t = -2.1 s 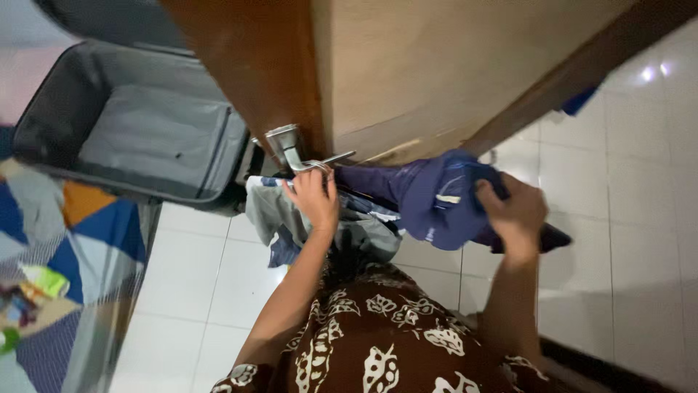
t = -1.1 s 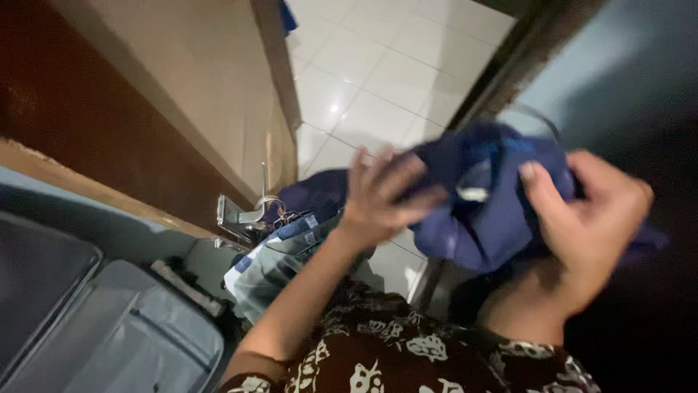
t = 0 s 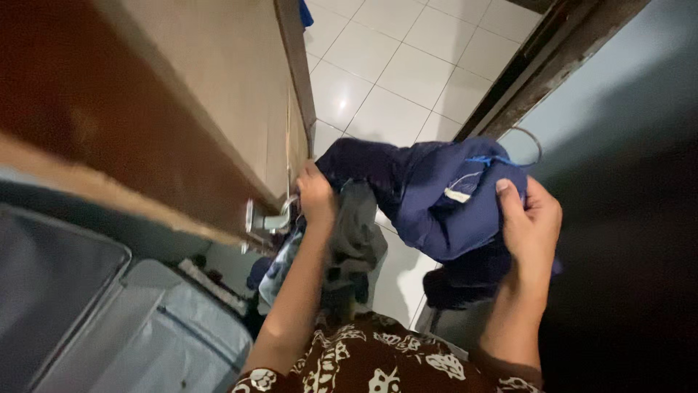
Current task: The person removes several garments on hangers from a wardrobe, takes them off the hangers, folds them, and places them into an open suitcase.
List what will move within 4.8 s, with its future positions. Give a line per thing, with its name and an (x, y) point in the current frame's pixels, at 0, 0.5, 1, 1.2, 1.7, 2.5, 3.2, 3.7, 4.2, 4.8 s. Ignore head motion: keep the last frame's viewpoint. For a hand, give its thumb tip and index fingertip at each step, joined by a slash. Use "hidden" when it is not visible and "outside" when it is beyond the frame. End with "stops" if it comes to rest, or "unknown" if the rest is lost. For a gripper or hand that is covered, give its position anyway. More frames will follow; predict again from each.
navy blue jacket: (445, 205) (446, 195) (504, 247) (522, 267) (488, 288) (382, 315) outside outside outside outside
blue wire hanger: (489, 160) (545, 178) (591, 238) (559, 234) (553, 247) (418, 261) (515, 379) outside outside outside
left hand: (322, 184)/(312, 165) (350, 124)/(352, 103) (436, 157)/(439, 141) (454, 199)/(470, 182) (444, 290)/(450, 279) (430, 322)/(423, 324) outside outside outside outside
right hand: (504, 182)/(501, 184) (539, 201)/(529, 206) (608, 266)/(584, 269) (586, 266)/(570, 261) (570, 277)/(564, 278) (431, 330)/(423, 335) outside outside outside outside

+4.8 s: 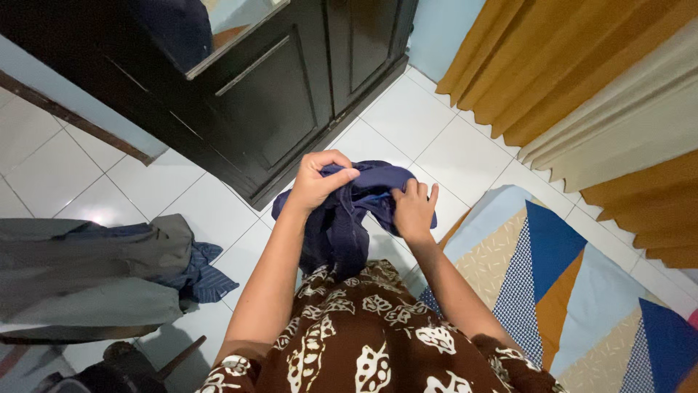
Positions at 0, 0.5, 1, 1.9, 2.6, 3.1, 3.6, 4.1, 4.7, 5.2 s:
navy blue jacket: (347, 213) (387, 220) (446, 206) (313, 174) (286, 96) (282, 122) (238, 131) (201, 198) (180, 387) outside
blue wire hanger: (376, 201) (395, 196) (441, 166) (302, 181) (309, 162) (277, 100) (293, 61) stops
left hand: (356, 177)/(351, 177) (372, 177)/(361, 183) (384, 171)/(385, 144) (291, 150)/(299, 113) (257, 84)/(246, 80) (255, 117)/(249, 119) (222, 120)/(216, 117) (151, 204)/(126, 199) (157, 363)/(136, 358) outside
right hand: (400, 201)/(394, 192) (426, 195)/(421, 188) (481, 190)/(501, 189) (306, 71)/(317, 57) (252, 77)/(252, 84) (212, 5)/(225, 17) (237, 95)/(229, 94) (229, 232)/(242, 226) (154, 362)/(126, 364) outside

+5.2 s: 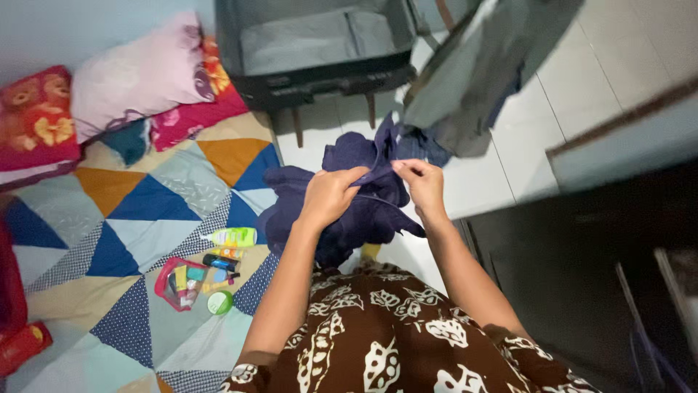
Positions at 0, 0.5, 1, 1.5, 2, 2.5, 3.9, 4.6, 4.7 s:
navy blue jacket: (354, 202) (319, 199) (322, 189) (334, 206) (348, 197) (387, 192) (349, 173) (352, 209) (359, 210)
left hand: (360, 187)/(366, 170) (307, 169)/(303, 159) (326, 187)/(322, 161) (356, 182)/(362, 169) (343, 179)/(350, 175) (343, 197)/(356, 169) (305, 173)/(303, 132) (291, 169)/(288, 164) (299, 181)/(304, 170)
right hand: (396, 167)/(395, 162) (351, 161)/(355, 153) (349, 164)/(350, 161) (376, 170)/(375, 163) (425, 185)/(425, 184) (415, 169)/(420, 161) (402, 161)/(404, 144) (412, 199)/(393, 192) (428, 182)/(409, 174)

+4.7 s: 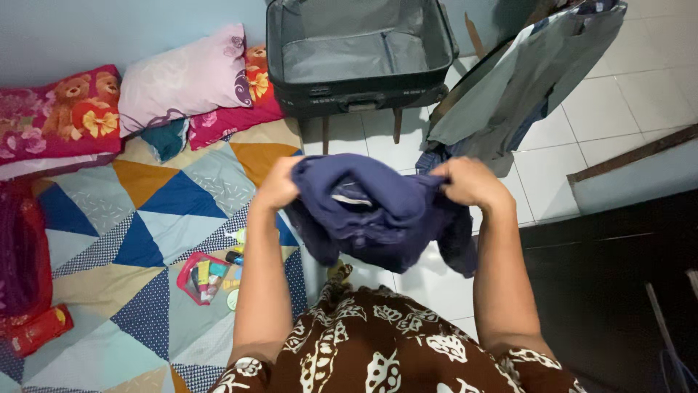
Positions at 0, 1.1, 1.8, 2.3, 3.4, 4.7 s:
navy blue jacket: (373, 213) (348, 192) (394, 176) (363, 188) (393, 158) (396, 226)
left hand: (315, 180)/(321, 169) (322, 140)/(331, 124) (332, 149)/(331, 136) (342, 142)/(351, 149) (361, 155)/(365, 143) (377, 226)/(384, 228)
right hand: (447, 190)/(428, 180) (357, 240)/(359, 177) (414, 144)/(409, 123) (394, 174)/(384, 152) (457, 105)/(439, 80) (401, 173)/(383, 153)

